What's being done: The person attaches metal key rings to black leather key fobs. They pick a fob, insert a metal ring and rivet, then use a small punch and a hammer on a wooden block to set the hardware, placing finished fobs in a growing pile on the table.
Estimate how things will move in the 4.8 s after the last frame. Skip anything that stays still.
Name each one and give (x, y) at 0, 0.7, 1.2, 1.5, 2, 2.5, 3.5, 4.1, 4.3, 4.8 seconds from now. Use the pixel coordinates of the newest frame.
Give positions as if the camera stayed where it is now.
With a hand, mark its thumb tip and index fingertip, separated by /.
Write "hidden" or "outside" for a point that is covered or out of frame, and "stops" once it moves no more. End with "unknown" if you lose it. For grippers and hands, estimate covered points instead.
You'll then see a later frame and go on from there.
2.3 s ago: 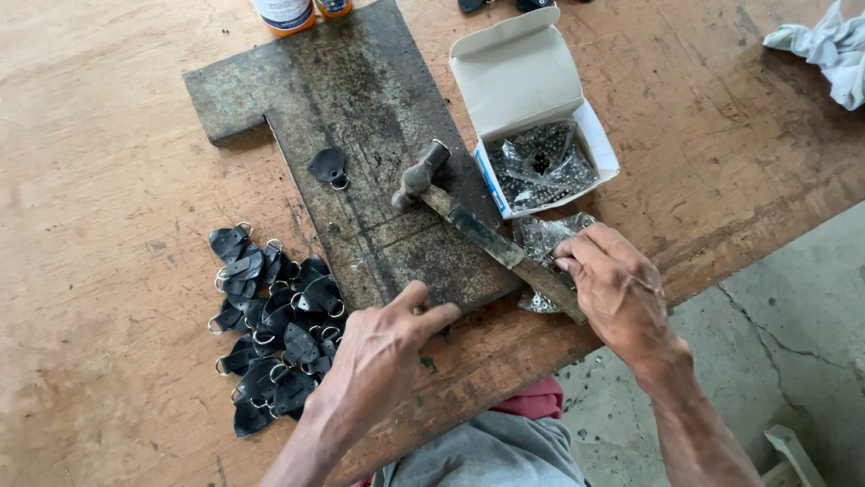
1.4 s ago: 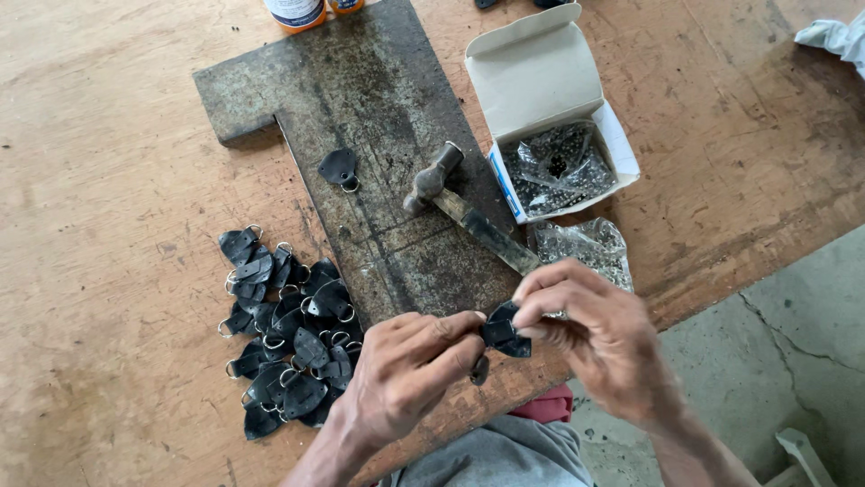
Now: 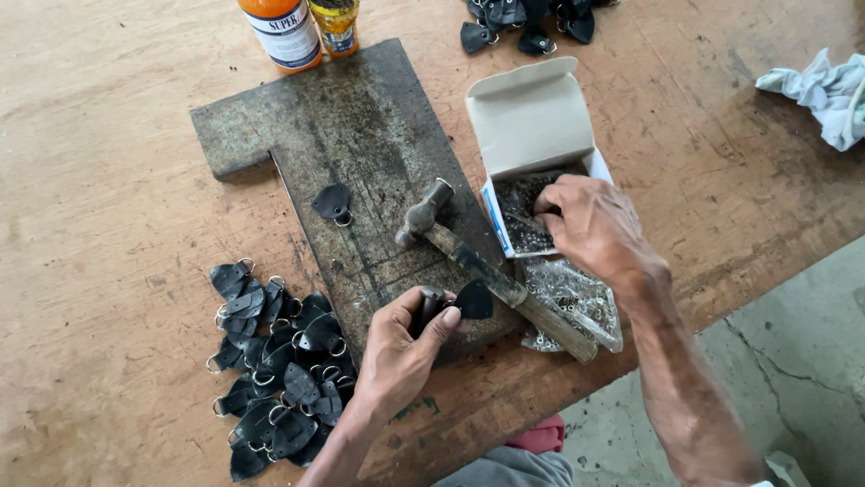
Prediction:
small metal punch: (428, 308) (426, 304) (433, 315) (432, 337) (401, 364) (430, 381) (312, 347) (354, 343) (376, 345) (387, 348)
black leather key fob: (473, 300) (464, 290) (469, 301) (465, 324) (434, 355) (455, 373) (396, 334) (404, 365) (412, 364) (419, 360)
left hand: (457, 310)/(455, 313) (455, 307)/(457, 303) (464, 320)/(456, 324) (459, 342)/(446, 336) (429, 363)/(415, 359) (433, 386)/(424, 364) (330, 353)/(330, 330) (383, 360)/(374, 339) (398, 366)/(393, 352) (404, 364)/(395, 353)
right hand: (547, 218)/(545, 218) (492, 303)/(470, 297) (473, 308)/(470, 293) (478, 334)/(480, 303) (447, 358)/(438, 339) (451, 391)/(438, 362) (407, 321)/(390, 310) (416, 390)/(408, 321) (416, 386)/(406, 323) (423, 385)/(410, 324)

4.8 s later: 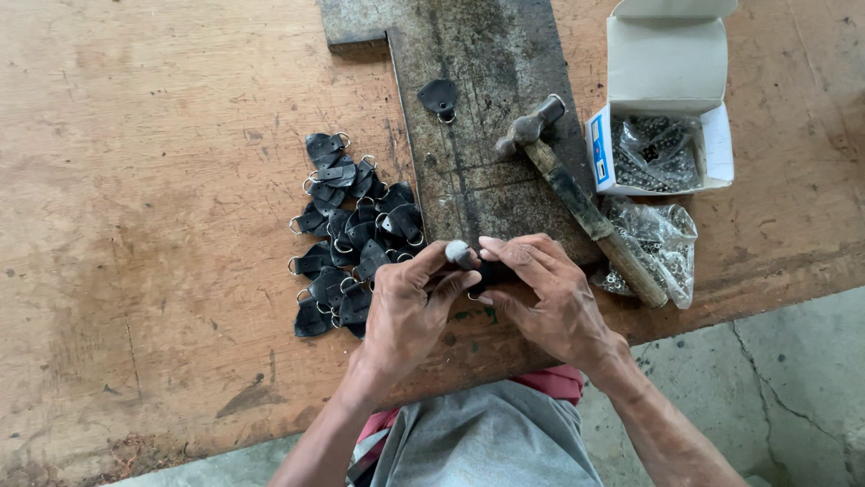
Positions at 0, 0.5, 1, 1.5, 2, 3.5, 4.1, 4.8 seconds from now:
ball-peen hammer: (568, 188) (565, 180) (601, 275) (563, 297) (549, 212) (553, 225) (567, 233) (567, 233)
small metal punch: (462, 256) (480, 267) (494, 268) (485, 256) (476, 245) (395, 242) (537, 271) (533, 298)
black leather key fob: (492, 273) hidden hidden hidden (450, 111) stops
left hand: (476, 274)/(470, 262) (476, 281)/(486, 254) (491, 282)/(488, 265) (484, 282)/(491, 261) (473, 256)/(468, 245) (422, 245)/(400, 238) (570, 295)/(576, 263) (552, 288)/(567, 285)
right hand: (484, 302)/(485, 240) (537, 180)/(561, 147) (612, 296)/(612, 295) (578, 329)/(570, 303) (539, 232)/(540, 178) (535, 291)/(531, 265) (637, 259)/(633, 254) (645, 263)/(644, 249)

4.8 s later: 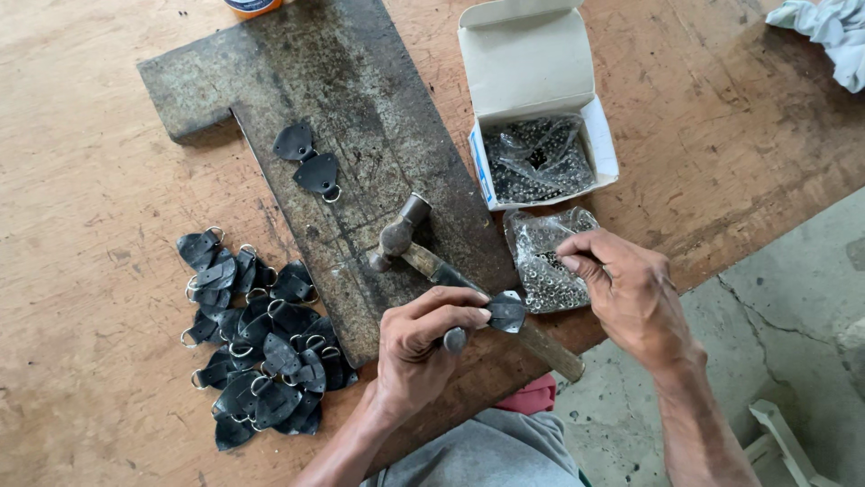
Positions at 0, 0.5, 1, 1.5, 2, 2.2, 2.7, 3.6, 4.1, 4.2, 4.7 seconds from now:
small metal punch: (454, 340) (459, 352) (448, 343) (436, 322) (407, 284) (406, 281) (410, 274) (389, 336) (377, 364) (355, 351) (240, 352)
black leather key fob: (506, 313) (507, 326) (493, 316) (485, 303) (465, 255) (462, 251) (464, 247) (433, 303) (413, 337) (408, 328) (389, 320)
left hand: (472, 323)/(484, 317) (477, 349)/(486, 319) (467, 332)/(473, 300) (466, 305)/(468, 281) (456, 274)/(457, 261) (448, 273)/(451, 263) (452, 268)/(453, 257) (437, 330)/(433, 308) (417, 356)/(396, 338) (395, 355)/(381, 343) (227, 349)/(247, 333)
right hand: (567, 263)/(562, 250) (500, 315)/(504, 301) (490, 306)/(489, 295) (510, 303)/(494, 282) (541, 171)/(537, 171) (543, 149)/(551, 159) (506, 225)/(505, 222) (447, 315)/(454, 300) (434, 327)/(412, 317) (424, 312)/(396, 308) (411, 343)/(384, 281)

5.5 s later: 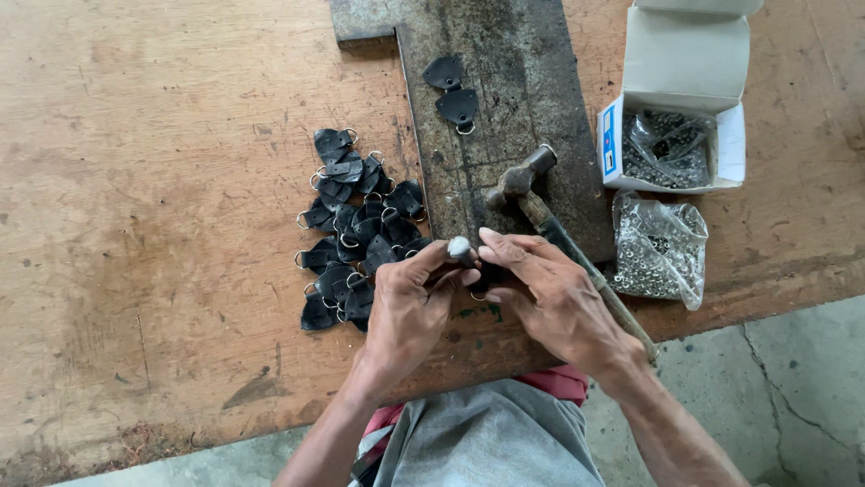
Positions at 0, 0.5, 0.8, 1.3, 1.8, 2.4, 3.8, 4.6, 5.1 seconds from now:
ball-peen hammer: (558, 238) (575, 225) (611, 269) (855, 412) (573, 230) (551, 229) (575, 229) stops
small metal punch: (462, 253) (486, 266) (498, 266) (502, 265) (440, 242) (490, 375) (380, 230) (501, 272) (556, 286)
black leather key fob: (493, 277) hidden hidden hidden (481, 268) (503, 281) (464, 123) stops
black leather key fob: hidden hidden hidden hidden hidden hidden hidden (570, 269) (608, 282)
left hand: (469, 279)/(472, 260) (461, 290)/(484, 254) (486, 287)/(489, 260) (491, 276)/(493, 258) (460, 258)/(455, 244) (501, 327)/(479, 329) (394, 235)/(385, 210) (555, 298)/(542, 281) (559, 279)/(589, 271)
right hand: (495, 299)/(484, 251) (546, 220)/(567, 192) (600, 279)/(591, 272) outside/(857, 394) (560, 242)/(560, 187) (542, 257)/(548, 206) (524, 261)/(526, 218) (652, 260)/(649, 250) (657, 257)/(658, 249)

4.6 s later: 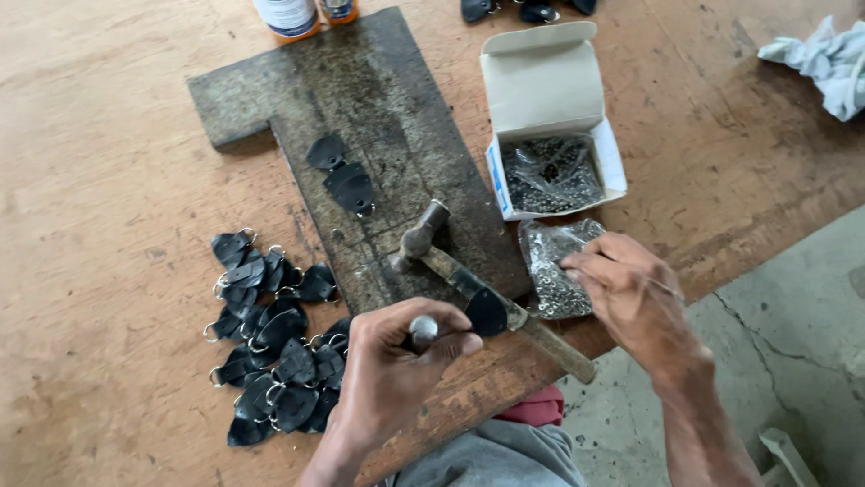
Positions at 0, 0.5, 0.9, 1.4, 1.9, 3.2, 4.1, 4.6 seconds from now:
small metal punch: (422, 333) (483, 328) (487, 327) (481, 331) (473, 333) (453, 294) (461, 280) (460, 280)
black leather key fob: (487, 313) (530, 312) (532, 312) (528, 318) (519, 321) (498, 264) (498, 255) (501, 253)
left hand: (478, 346)/(464, 331) (486, 318)/(509, 306) (484, 325)/(511, 307) (495, 334)/(506, 309) (488, 318)/(503, 308) (491, 287)/(489, 276) stops
right hand: (574, 272)/(569, 263) (575, 270)/(574, 263) (571, 279)/(578, 273) (533, 302)/(530, 290) (512, 311)/(513, 302) (554, 179)/(551, 177) (516, 272)/(512, 263) (499, 274)/(505, 250)

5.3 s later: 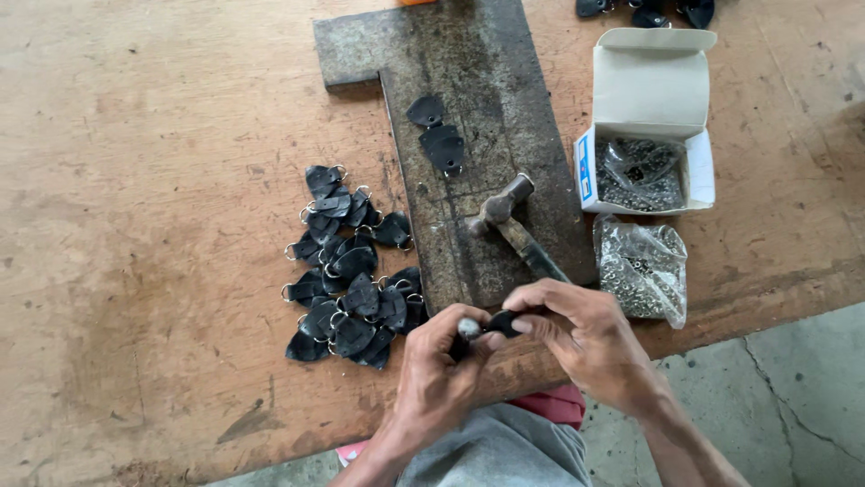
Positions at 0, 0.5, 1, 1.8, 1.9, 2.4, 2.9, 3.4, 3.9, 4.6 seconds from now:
ball-peen hammer: (539, 262) (539, 262) (539, 262) (537, 249) (540, 246) (610, 331) (557, 326) (553, 261) (530, 247) (530, 247)
small metal punch: (465, 335) (356, 320) (412, 293) (472, 290) (475, 291) (489, 287) (481, 281) (474, 276) (405, 229) (404, 235)
black leather key fob: (504, 323) (469, 277) (466, 293) hidden hidden hidden hidden (478, 291) (478, 291) (452, 176)
left hand: (504, 339)/(487, 326) (350, 319)/(368, 299) (432, 309)/(430, 282) (460, 306)/(470, 274) (454, 314)/(469, 278) (483, 300)/(479, 280) (476, 300)/(479, 279) (469, 296)/(462, 279) (434, 248)/(401, 238) (411, 247)/(392, 234)
right hand: (517, 323)/(507, 309) (479, 311)/(471, 248) (469, 328)/(472, 259) (514, 254)/(538, 216) (526, 248)/(539, 228) (625, 344)/(613, 328) (555, 338)/(549, 292) (551, 269)/(544, 219) (488, 238)/(484, 234) (468, 188)/(466, 133)

